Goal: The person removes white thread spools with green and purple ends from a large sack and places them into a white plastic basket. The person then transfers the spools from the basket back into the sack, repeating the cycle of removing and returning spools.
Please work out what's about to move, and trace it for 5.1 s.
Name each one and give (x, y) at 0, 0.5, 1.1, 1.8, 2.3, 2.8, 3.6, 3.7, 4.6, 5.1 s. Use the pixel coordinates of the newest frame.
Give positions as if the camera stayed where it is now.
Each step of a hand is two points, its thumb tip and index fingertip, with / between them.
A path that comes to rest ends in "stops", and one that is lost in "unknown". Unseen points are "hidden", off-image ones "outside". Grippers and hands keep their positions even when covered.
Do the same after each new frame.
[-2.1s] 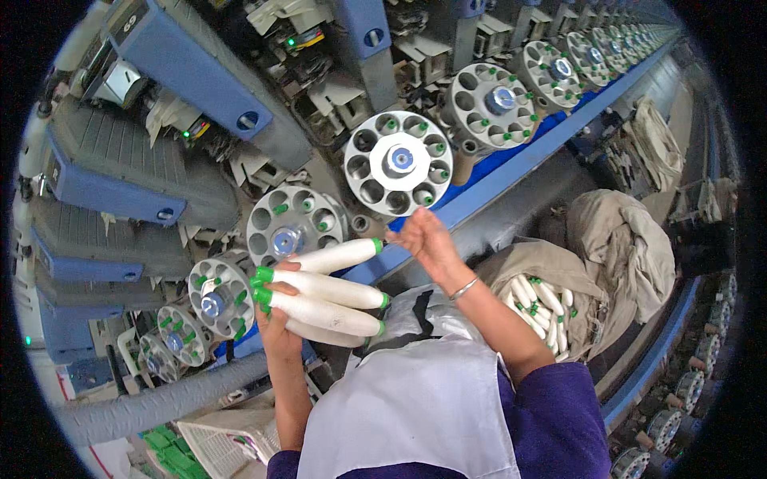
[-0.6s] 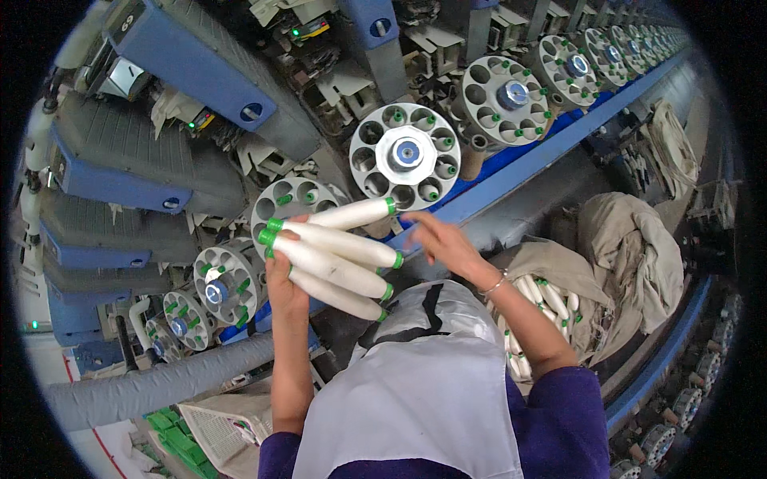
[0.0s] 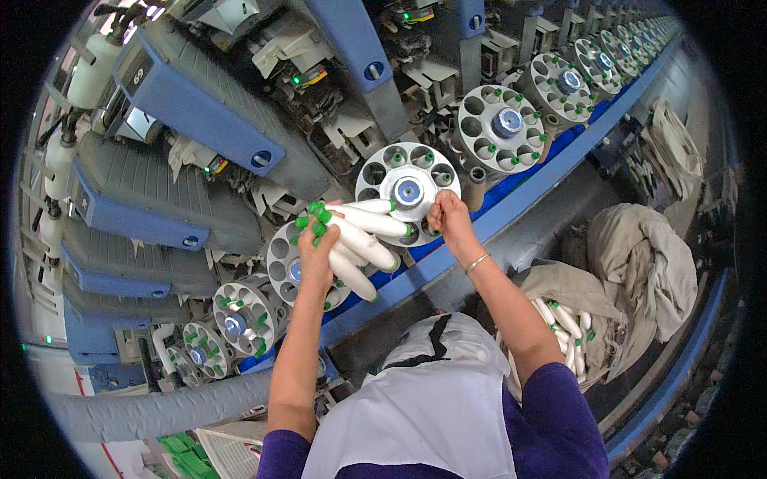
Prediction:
bunch of white thread spools with green ends: (357, 239) (365, 214) (344, 278) (356, 244) (349, 283) (366, 282) (372, 263) (373, 263) (376, 213) (450, 171)
left hand: (338, 225)/(336, 210) (376, 205)/(361, 194) (297, 254)/(304, 247) (347, 219)/(341, 216) (303, 257)/(306, 253) (319, 258)/(321, 254) (344, 237)/(340, 232) (345, 237)/(341, 232) (337, 151)/(345, 156) (424, 121)/(423, 122)
right hand: (442, 190)/(436, 201) (393, 227)/(393, 226) (415, 230)/(413, 234) (411, 186)/(408, 181) (390, 266)/(397, 265) (430, 218)/(427, 238) (467, 213)/(465, 220) (468, 208)/(464, 216) (427, 168)/(421, 156) (514, 164)/(518, 181)

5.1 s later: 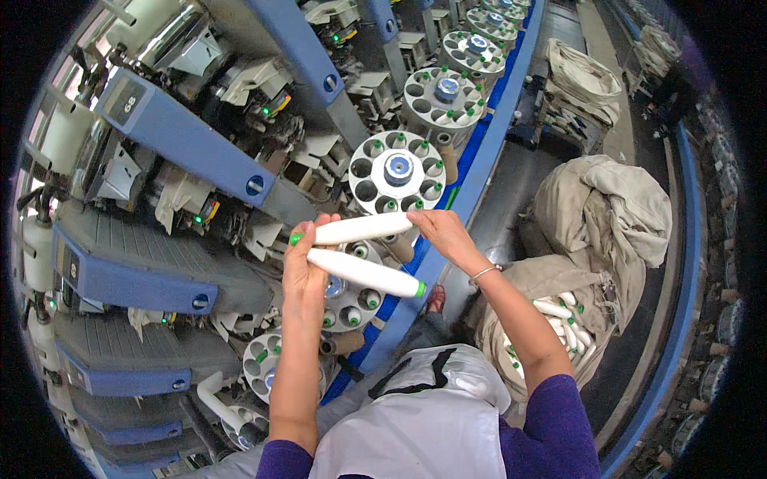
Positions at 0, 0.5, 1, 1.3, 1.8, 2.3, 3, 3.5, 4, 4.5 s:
bunch of white thread spools with green ends: (357, 249) (348, 230) (348, 209) (356, 214) (327, 219) (381, 196) (426, 86) (431, 72) (431, 72) hidden
left hand: (306, 223)/(308, 223) (303, 209)/(306, 210) (321, 188)/(318, 185) (341, 187)/(339, 182) (292, 173)/(288, 168) (334, 136)/(337, 133) (424, 55)/(425, 53) (406, 96)/(396, 83) (557, 161)/(558, 155) (553, 386)/(558, 379)
right hand: (409, 218)/(423, 229) (418, 189)/(415, 197) (401, 187)/(400, 200) (407, 169)/(407, 174) (398, 176)/(394, 171) (522, 249)/(518, 261) (550, 145)/(545, 153) (448, 94)/(448, 91) (593, 106)/(586, 99) unknown

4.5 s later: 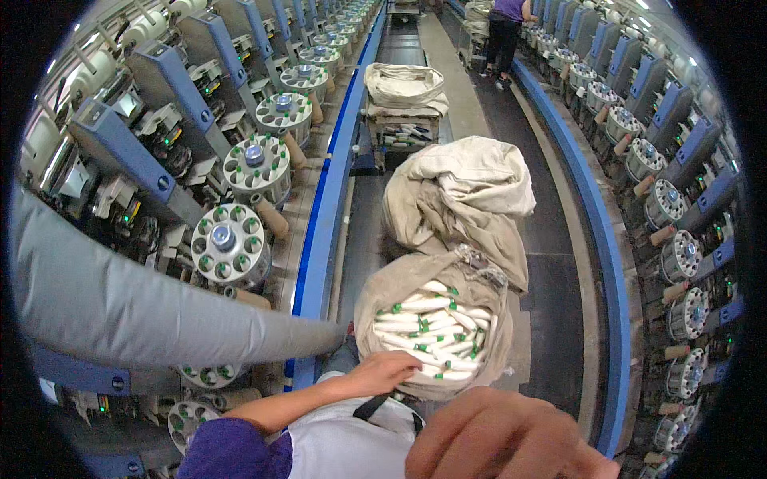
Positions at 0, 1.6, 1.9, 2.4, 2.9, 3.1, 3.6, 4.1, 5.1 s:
large beige sack of spools: (434, 326) (434, 326) (434, 326) (434, 326) (434, 326) (434, 326) (431, 330) (432, 332) (418, 323)
left hand: (415, 372)/(420, 364) (222, 283)/(220, 278) (228, 268)/(227, 265) (221, 228)/(221, 218) (219, 290)/(216, 274) (295, 373)/(305, 362) (388, 348)/(398, 329) (406, 283)/(410, 275) (376, 313)/(379, 302)

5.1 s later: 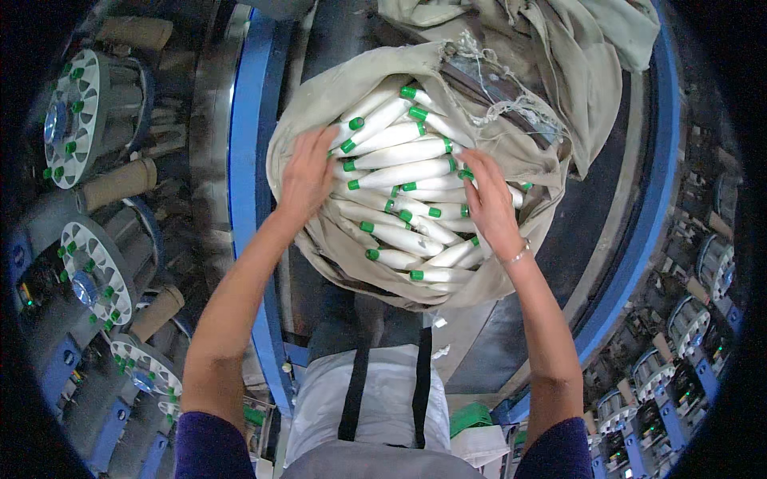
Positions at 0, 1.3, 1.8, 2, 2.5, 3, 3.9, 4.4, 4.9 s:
bunch of white thread spools with green ends: (381, 134) (402, 164) (417, 151) (416, 134) (431, 125) (417, 145) (297, 425) (223, 478) (201, 477)
small bunch of white thread spools with green ends: (494, 192) (477, 239) (520, 199) (518, 185) (512, 194) (504, 189) (398, 422) (204, 440) hidden
left hand: (324, 157)/(329, 136) (370, 183)/(378, 154) (397, 145)/(380, 147) (408, 131)/(383, 140) (393, 109)/(393, 98) (380, 113)/(384, 107) (308, 460)/(297, 446) outside/(214, 478) outside
right hand: (473, 184)/(469, 159) (451, 269)/(459, 249) (531, 193)/(528, 185) (525, 183)/(527, 172) (515, 197)/(518, 184) (514, 186)/(521, 173) (378, 403)/(372, 371) (201, 450)/(223, 441) (176, 441)/(188, 443)

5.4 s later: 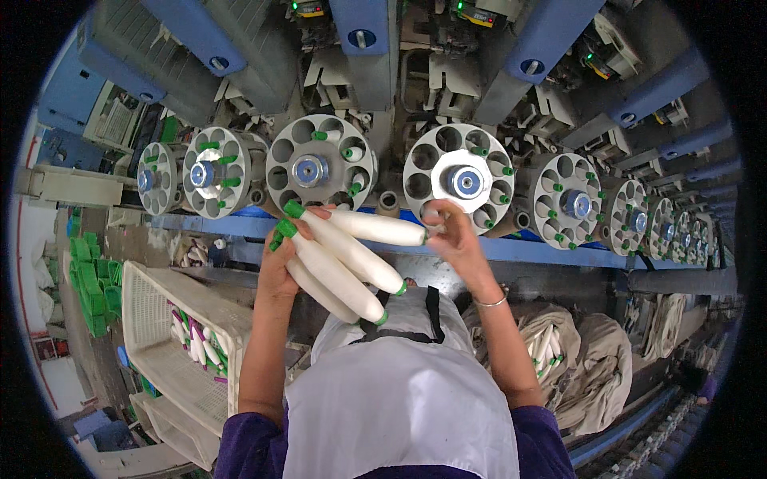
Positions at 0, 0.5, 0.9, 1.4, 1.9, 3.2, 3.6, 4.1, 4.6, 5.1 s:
bunch of white thread spools with green ends: (345, 257) (344, 238) (396, 206) (359, 238) (374, 228) (353, 268) (239, 276) (230, 292) (230, 263) (231, 251)
left hand: (287, 244)/(306, 238) (314, 225)/(323, 222) (402, 207)/(403, 196) (309, 199)/(321, 196) (333, 195)/(339, 190) (325, 231)/(325, 227) (206, 260)/(213, 257) (191, 284)/(199, 282) (196, 266)/(202, 262) (199, 254)/(204, 249)
right hand: (443, 223)/(435, 218) (474, 207)/(462, 222) (485, 174)/(481, 176) (409, 240)/(401, 241) (512, 194)/(505, 207) (394, 252)/(390, 224) (292, 252)/(314, 251) (261, 232)/(261, 250) (260, 247)/(263, 241) (286, 238)/(311, 230)

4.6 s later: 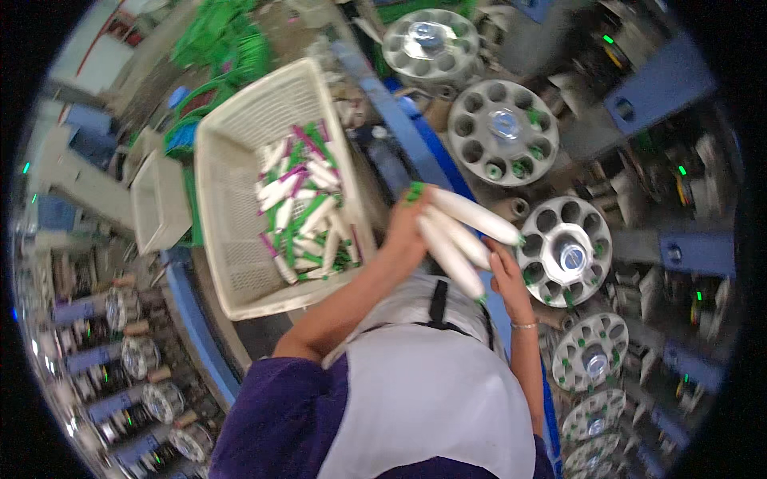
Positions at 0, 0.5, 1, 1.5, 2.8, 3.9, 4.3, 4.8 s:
bunch of white thread spools with green ends: (461, 235) (487, 240) (473, 239) (505, 225) (471, 234) (496, 245) (543, 246) (551, 259)
left hand: (425, 189)/(429, 189) (454, 197)/(459, 196) (439, 194)/(446, 196) (487, 172)/(487, 174) (447, 181)/(450, 176) (481, 186)/(484, 186) (560, 228)/(558, 227) (568, 254)/(561, 246)
right hand: (493, 254)/(488, 242) (504, 263)/(515, 274) (555, 259)/(543, 269) (589, 277)/(579, 281) (579, 277)/(569, 287) (541, 281)/(541, 279) (550, 285)/(546, 286) (540, 293)/(541, 302)

